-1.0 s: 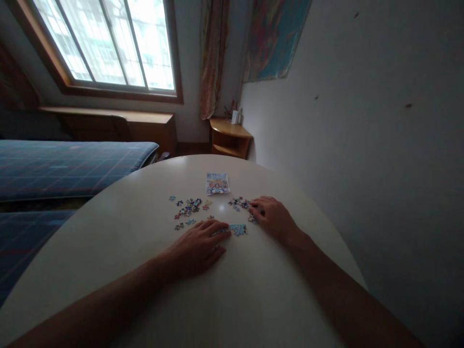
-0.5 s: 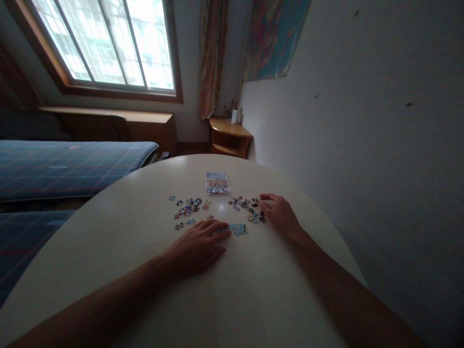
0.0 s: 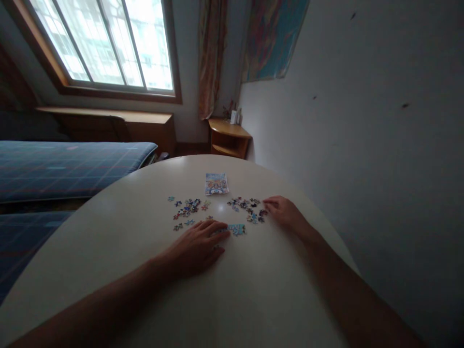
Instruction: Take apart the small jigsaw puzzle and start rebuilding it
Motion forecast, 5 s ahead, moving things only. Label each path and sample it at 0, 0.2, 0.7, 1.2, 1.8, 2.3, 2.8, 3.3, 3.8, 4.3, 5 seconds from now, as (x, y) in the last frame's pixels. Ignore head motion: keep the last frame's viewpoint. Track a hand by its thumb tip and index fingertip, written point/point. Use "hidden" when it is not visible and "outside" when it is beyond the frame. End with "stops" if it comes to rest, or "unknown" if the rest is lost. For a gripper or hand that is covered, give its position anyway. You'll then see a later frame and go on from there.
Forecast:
left hand: (222, 248)/(232, 236) (222, 248)/(232, 236) (222, 248)/(232, 234) (221, 246)/(231, 234) (211, 232)/(223, 222) (196, 217)/(203, 209) (190, 215)/(195, 207) (183, 211)/(186, 210) (181, 212)/(186, 207) (188, 221)/(188, 219) (190, 221)/(192, 225)
right hand: (267, 204)/(260, 203) (265, 209)/(265, 207) (264, 208)/(264, 209) (267, 204)/(264, 204) (263, 203)/(260, 202) (261, 204)/(258, 202) (256, 206)/(256, 199) stops

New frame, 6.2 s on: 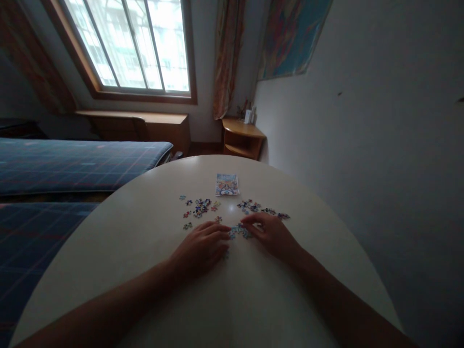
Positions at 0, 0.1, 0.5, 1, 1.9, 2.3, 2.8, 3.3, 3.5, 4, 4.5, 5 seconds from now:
left hand: (226, 247)/(233, 242) (226, 253)/(236, 244) (226, 256)/(238, 244) (225, 256)/(236, 245) (225, 256)/(236, 243) (226, 257)/(237, 243) (225, 257)/(236, 244) (226, 256)/(236, 244) (225, 257)/(236, 243) (224, 260)/(240, 241) (225, 264)/(240, 243) (226, 258)/(239, 239)
right hand: (243, 225)/(239, 223) (242, 227)/(237, 227) (242, 231)/(236, 231) (242, 234)/(237, 234) (246, 230)/(235, 225) (242, 232)/(241, 232) (241, 232)/(241, 234) (240, 233)/(239, 234) (241, 234)/(238, 233) (243, 235)/(237, 231) (248, 240)/(240, 233) (245, 238)/(239, 237)

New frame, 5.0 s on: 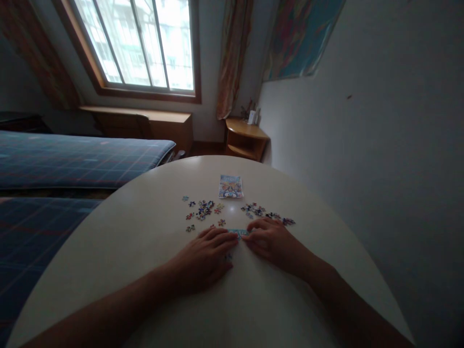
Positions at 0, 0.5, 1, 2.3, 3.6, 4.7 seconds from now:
left hand: (229, 264)/(243, 244) (208, 232)/(219, 222) (208, 224)/(210, 206) (187, 213)/(188, 210) (183, 232)/(186, 231) (214, 241)/(225, 227)
right hand: (249, 243)/(243, 242) (245, 228)/(236, 215) (249, 221)/(251, 207) (242, 238)/(239, 231) (232, 255)/(230, 251) (238, 236)/(240, 233)

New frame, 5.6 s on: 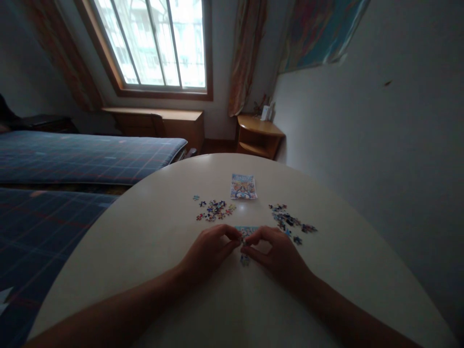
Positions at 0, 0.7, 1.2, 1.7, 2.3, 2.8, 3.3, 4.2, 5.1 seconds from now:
left hand: (237, 241)/(239, 240) (242, 244)/(240, 242) (229, 238)/(235, 235) (232, 248)/(243, 245) (232, 248)/(239, 247) (213, 224)/(218, 217) (215, 224)/(219, 208) (195, 209)/(196, 210) (197, 220)/(196, 222)
right hand: (244, 248)/(248, 245) (244, 249)/(247, 241) (247, 240)/(245, 235) (249, 245)/(245, 237) (250, 243)/(245, 241) (248, 254)/(243, 241) (248, 252)/(242, 235) stops

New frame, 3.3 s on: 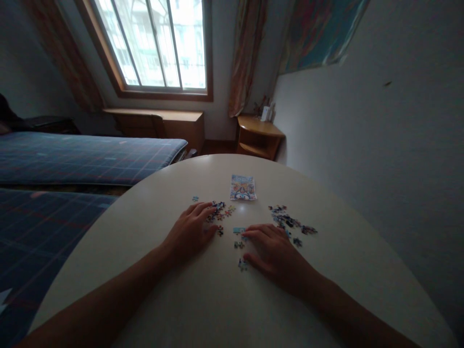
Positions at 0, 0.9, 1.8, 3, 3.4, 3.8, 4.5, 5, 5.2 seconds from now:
left hand: (214, 225)/(218, 209) (194, 210)/(196, 211) (196, 221)/(196, 223) (199, 217)/(201, 219) (196, 207)/(199, 194) (195, 206)/(198, 197) (197, 206)/(200, 202) (201, 207)/(204, 205) (200, 208)/(204, 206)

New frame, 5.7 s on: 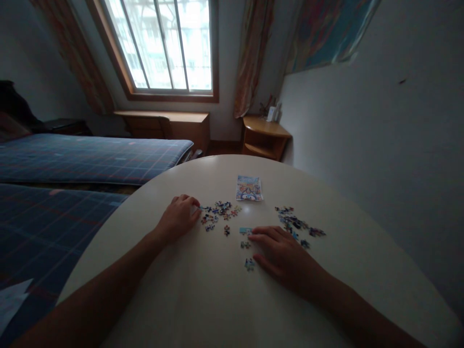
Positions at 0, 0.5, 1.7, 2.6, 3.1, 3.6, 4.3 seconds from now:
brown multicolored jigsaw piece: (227, 231) (227, 231) (227, 231) (227, 231) (227, 231) (225, 234) (258, 246)
left hand: (198, 209)/(198, 207) (203, 206)/(204, 206) (226, 228)/(229, 210) (220, 220)/(222, 220) (214, 212)/(216, 211) (230, 228)/(234, 230) (238, 258)/(243, 257)
right hand: (258, 254)/(248, 239) (258, 253)/(248, 237) (267, 249)/(265, 251) (267, 251)/(268, 255) (268, 251)/(268, 255) (258, 247)/(257, 245) (257, 249)/(250, 241)

